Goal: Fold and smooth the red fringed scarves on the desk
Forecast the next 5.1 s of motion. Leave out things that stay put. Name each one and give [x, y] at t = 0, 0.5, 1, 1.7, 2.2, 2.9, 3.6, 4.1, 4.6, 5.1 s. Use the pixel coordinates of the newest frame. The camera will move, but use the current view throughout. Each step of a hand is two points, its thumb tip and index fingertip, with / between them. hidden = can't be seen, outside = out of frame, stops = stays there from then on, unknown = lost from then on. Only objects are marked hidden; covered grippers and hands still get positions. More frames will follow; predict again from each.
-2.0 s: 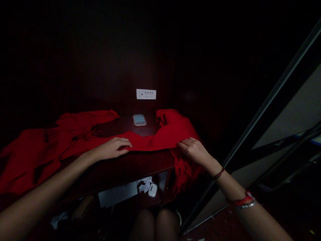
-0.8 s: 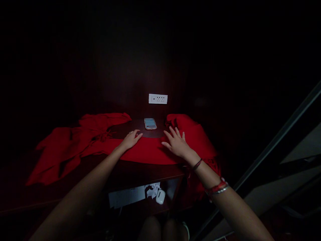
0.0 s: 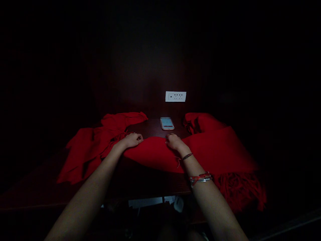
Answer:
long red fringed scarf: [153, 152] [153, 152] [145, 150] [142, 144] [147, 139] [167, 148] [162, 146] [163, 145] [162, 144] [170, 149]
left hand: [143, 139]/[143, 142] [151, 133]/[152, 134] [113, 140]/[113, 135] [115, 140]/[117, 128] [101, 120]/[105, 112] [159, 145]/[156, 138] [219, 130]/[217, 129] [230, 123]/[230, 123] [217, 124]/[216, 122] [166, 145]/[167, 140]
right hand: [167, 142]/[167, 141] [156, 136]/[156, 136] [160, 136]/[159, 137] [165, 133]/[165, 128] [162, 137]/[163, 130] [228, 135]/[232, 135] [248, 164]/[250, 157] [267, 168]/[259, 154] [241, 152]/[238, 144] [210, 152]/[209, 143]

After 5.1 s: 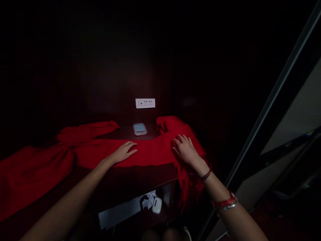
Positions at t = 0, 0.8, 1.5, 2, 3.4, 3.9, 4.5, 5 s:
long red fringed scarf: [140, 153] [137, 149] [131, 146] [130, 147] [122, 143] [121, 145] [115, 145] [112, 146]
left hand: [137, 150]/[138, 145] [127, 155]/[135, 154] [106, 155]/[113, 150] [106, 151]/[110, 146] [109, 145]/[110, 145] [104, 160]/[111, 143] [70, 150]/[75, 138] [21, 166]/[31, 149]
right hand: [174, 148]/[173, 140] [141, 158]/[142, 153] [153, 150]/[152, 150] [154, 148]/[151, 144] [135, 143]/[135, 144] [135, 145]/[134, 147] [142, 138]/[141, 139] [145, 137]/[141, 137]

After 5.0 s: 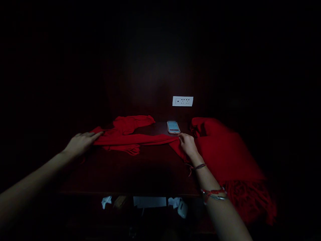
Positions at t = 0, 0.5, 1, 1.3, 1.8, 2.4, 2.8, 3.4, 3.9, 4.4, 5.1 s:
long red fringed scarf: [150, 140] [152, 145] [152, 143] [150, 145] [151, 142] [161, 140] [162, 139] [165, 139] [168, 142] [169, 140] [163, 143]
left hand: [96, 141]/[101, 130] [126, 136]/[129, 128] [112, 146]/[112, 136] [107, 147]/[110, 138] [118, 138]/[122, 129] [160, 145]/[161, 139] [159, 141]/[160, 139] [160, 141]/[163, 136] [161, 141]/[166, 140] [164, 142]/[165, 140] [152, 138]/[157, 138]
right hand: [181, 138]/[177, 137] [184, 140]/[181, 139] [185, 140]/[181, 138] [186, 140]/[181, 138] [182, 139]/[178, 138] [178, 137]/[175, 137] [180, 136]/[177, 135] [178, 137]/[176, 136] [178, 137]/[175, 136] [177, 136]/[175, 136] [171, 160]/[171, 147]

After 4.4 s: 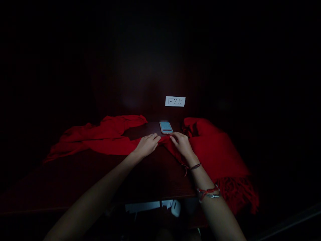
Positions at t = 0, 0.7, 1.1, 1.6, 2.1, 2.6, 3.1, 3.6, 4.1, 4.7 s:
long red fringed scarf: [163, 141] [157, 144] [159, 147] [158, 146] [158, 147] [161, 148] [164, 156] [163, 151] stops
left hand: [158, 143]/[159, 141] [145, 139]/[150, 139] [145, 140]/[150, 139] [164, 158]/[168, 156] [157, 151]/[162, 151] [164, 158]/[166, 160] [167, 158]/[170, 154] [181, 157]/[179, 149] [185, 163]/[181, 150] [184, 163]/[180, 148]
right hand: [171, 137]/[169, 136] [166, 161]/[166, 147] [180, 160]/[175, 155] [185, 158]/[178, 150] [190, 162]/[184, 159] [190, 161]/[188, 163] [191, 172]/[185, 168] [193, 173]/[184, 165] [201, 152]/[200, 138] [203, 150]/[206, 138]

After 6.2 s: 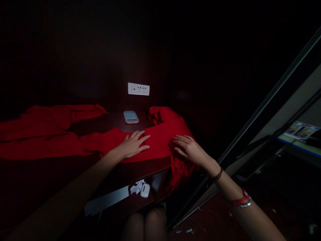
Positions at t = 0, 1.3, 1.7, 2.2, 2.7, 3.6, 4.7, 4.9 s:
long red fringed scarf: [125, 142] [114, 147] [101, 147] [110, 149] [107, 146] [111, 142] [115, 143] [117, 144]
left hand: [148, 146]/[148, 137] [90, 129]/[90, 125] [43, 143]/[48, 137] [86, 157]/[103, 151] [92, 149]/[100, 144] [104, 153]/[105, 148] [107, 152]/[110, 152] [109, 158]/[110, 157]
right hand: [175, 148]/[170, 141] [130, 143]/[134, 132] [116, 148]/[119, 140] [121, 146]/[122, 140] [118, 156]/[113, 149] [120, 149]/[118, 143] [132, 150]/[131, 147] [135, 152]/[134, 153]

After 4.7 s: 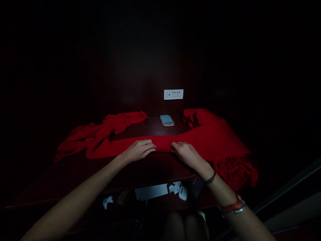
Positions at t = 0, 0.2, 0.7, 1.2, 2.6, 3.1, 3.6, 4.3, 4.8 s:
long red fringed scarf: [160, 143] [161, 144] [161, 147] [161, 149] [156, 149] [152, 146] [152, 146] [148, 143] [147, 142]
left hand: [155, 150]/[156, 151] [156, 156]/[156, 155] [155, 150]/[155, 151] [169, 144]/[172, 140] [143, 162]/[143, 160] [141, 159]/[143, 159] [137, 154]/[139, 152] [134, 152]/[136, 148] [132, 150]/[133, 152]
right hand: [173, 151]/[172, 148] [176, 153]/[175, 154] [177, 160]/[175, 160] [176, 161]/[176, 162] [175, 159]/[170, 156] [157, 160]/[155, 161] [157, 160]/[154, 161] [152, 147]/[152, 149] [144, 151]/[144, 153]

